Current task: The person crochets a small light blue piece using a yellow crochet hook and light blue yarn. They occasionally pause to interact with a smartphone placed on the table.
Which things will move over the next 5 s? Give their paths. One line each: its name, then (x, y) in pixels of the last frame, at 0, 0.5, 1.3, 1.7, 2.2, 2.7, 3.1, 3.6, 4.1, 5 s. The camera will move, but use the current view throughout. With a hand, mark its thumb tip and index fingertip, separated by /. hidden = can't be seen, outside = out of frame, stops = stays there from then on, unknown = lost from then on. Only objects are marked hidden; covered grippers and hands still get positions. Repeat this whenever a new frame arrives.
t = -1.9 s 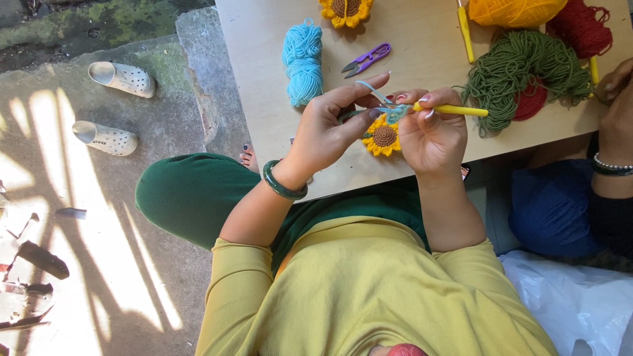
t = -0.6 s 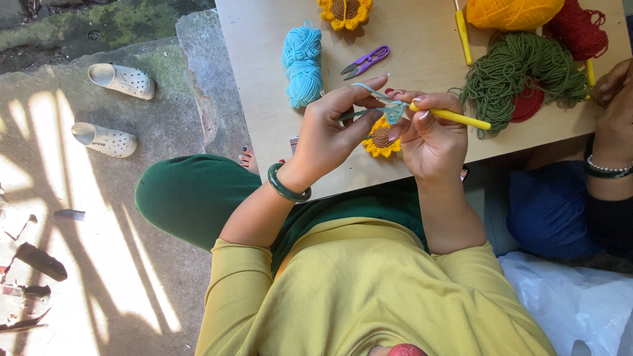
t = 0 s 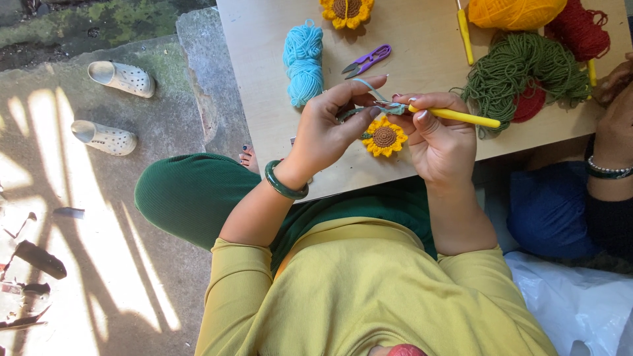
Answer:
yellow crochet hook: (447, 115) (451, 104) (454, 99) (455, 100) (459, 110) (462, 118) (457, 132) (437, 168) (429, 160) (459, 131)
small light blue crochet piece: (394, 109) (397, 106) (398, 104) (399, 104) (400, 110) (400, 114) (399, 117) (399, 119) (402, 114) (403, 126)
left hand: (380, 109)/(385, 83) (377, 107)/(386, 74) (374, 107)/(384, 72) (375, 106)/(384, 73) (374, 111)/(384, 78) (374, 112)/(382, 79) (370, 111)/(379, 85) (379, 120)/(381, 87) (394, 121)/(383, 76) (386, 123)/(388, 82)
right hand: (421, 111)/(418, 104) (426, 102)/(421, 96) (429, 97)/(422, 91) (429, 99)/(423, 92) (429, 107)/(423, 102) (429, 115)/(423, 112) (416, 124)/(415, 120) (403, 145)/(401, 145) (408, 134)/(406, 135) (433, 131)/(431, 126)

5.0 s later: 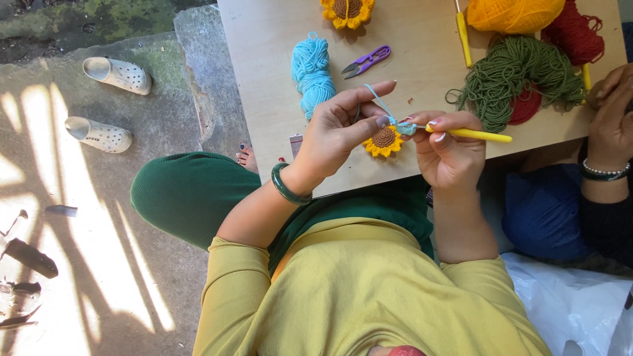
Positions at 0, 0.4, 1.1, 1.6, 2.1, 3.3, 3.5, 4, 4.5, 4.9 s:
yellow crochet hook: (460, 133) (451, 139) (433, 168) (445, 158) (452, 156) (427, 178) (451, 160) (458, 161) (462, 160) (463, 164)
small light blue crochet piece: (405, 128) (400, 130) (405, 137) (405, 139) (396, 143) (410, 143) (411, 143) (402, 144) (398, 143) (395, 141)
left hand: (389, 124)/(390, 83) (398, 134)/(399, 94) (404, 136)/(405, 98) (403, 139)/(399, 99) (394, 140)/(397, 101) (412, 144)/(413, 112) (405, 141)/(404, 105) (400, 141)/(403, 109) (397, 138)/(406, 106) (403, 149)/(408, 113)
right hand: (435, 133)/(432, 127) (425, 135)/(424, 131) (408, 146)/(405, 151) (422, 147)/(422, 152) (426, 156)/(429, 153) (408, 141)/(407, 159) (430, 154)/(427, 161) (435, 160)/(434, 160) stops

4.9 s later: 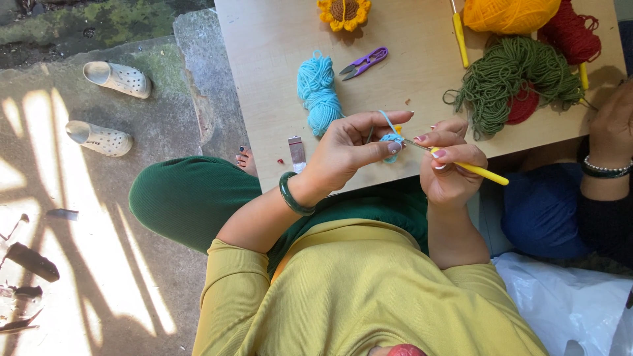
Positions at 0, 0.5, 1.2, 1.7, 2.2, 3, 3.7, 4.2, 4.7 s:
yellow crochet hook: (460, 164) (460, 165) (454, 144) (427, 171) (447, 157) (438, 164) (450, 161) (458, 160) (440, 149)
small light blue crochet piece: (393, 142) (390, 144) (407, 144) (403, 138) (397, 140) (397, 142) (391, 148) (392, 149) (401, 135)
left hand: (400, 150)/(405, 114) (395, 150)/(408, 118) (400, 152)/(410, 113) (404, 133)/(407, 115) (399, 138)/(398, 100) (396, 140)/(402, 125) (390, 145)/(398, 107) (394, 146)/(403, 111) (398, 138)/(405, 114)
right hand: (434, 163)/(433, 162) (434, 162)/(430, 166) (437, 145)/(433, 144) (410, 155)/(400, 156) (425, 151)/(419, 153) (420, 154)/(414, 152) (424, 152)/(424, 152) (435, 156)/(434, 154) (418, 142)/(417, 136)

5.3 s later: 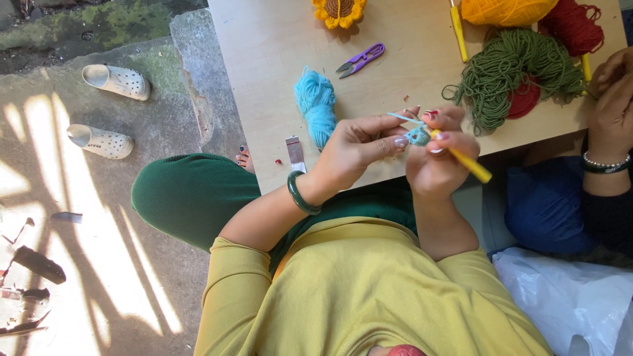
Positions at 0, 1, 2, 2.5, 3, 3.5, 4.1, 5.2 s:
yellow crochet hook: (455, 151) (461, 151) (431, 173) (460, 155) (457, 149) (446, 165) (421, 176) (460, 157)
small light blue crochet piece: (417, 136) (394, 127) (408, 143) (398, 133) (400, 139) (402, 147) (404, 140) (397, 138)
light blue yarn skein: (316, 107) (288, 125) (302, 129) stops
left hand: (410, 140)/(415, 115) (386, 122)/(399, 106) (408, 144)/(409, 101) (395, 130)/(401, 94) (400, 141)/(411, 106) (408, 154)/(417, 122) (403, 137)/(408, 118) (398, 137)/(405, 110)
right hand: (435, 146)/(433, 142) (425, 145)/(422, 144) (407, 154)/(407, 158) (432, 151)/(428, 150) (434, 147)/(435, 147) (419, 154)/(416, 159) (402, 153)/(397, 155) (442, 156)/(437, 150)

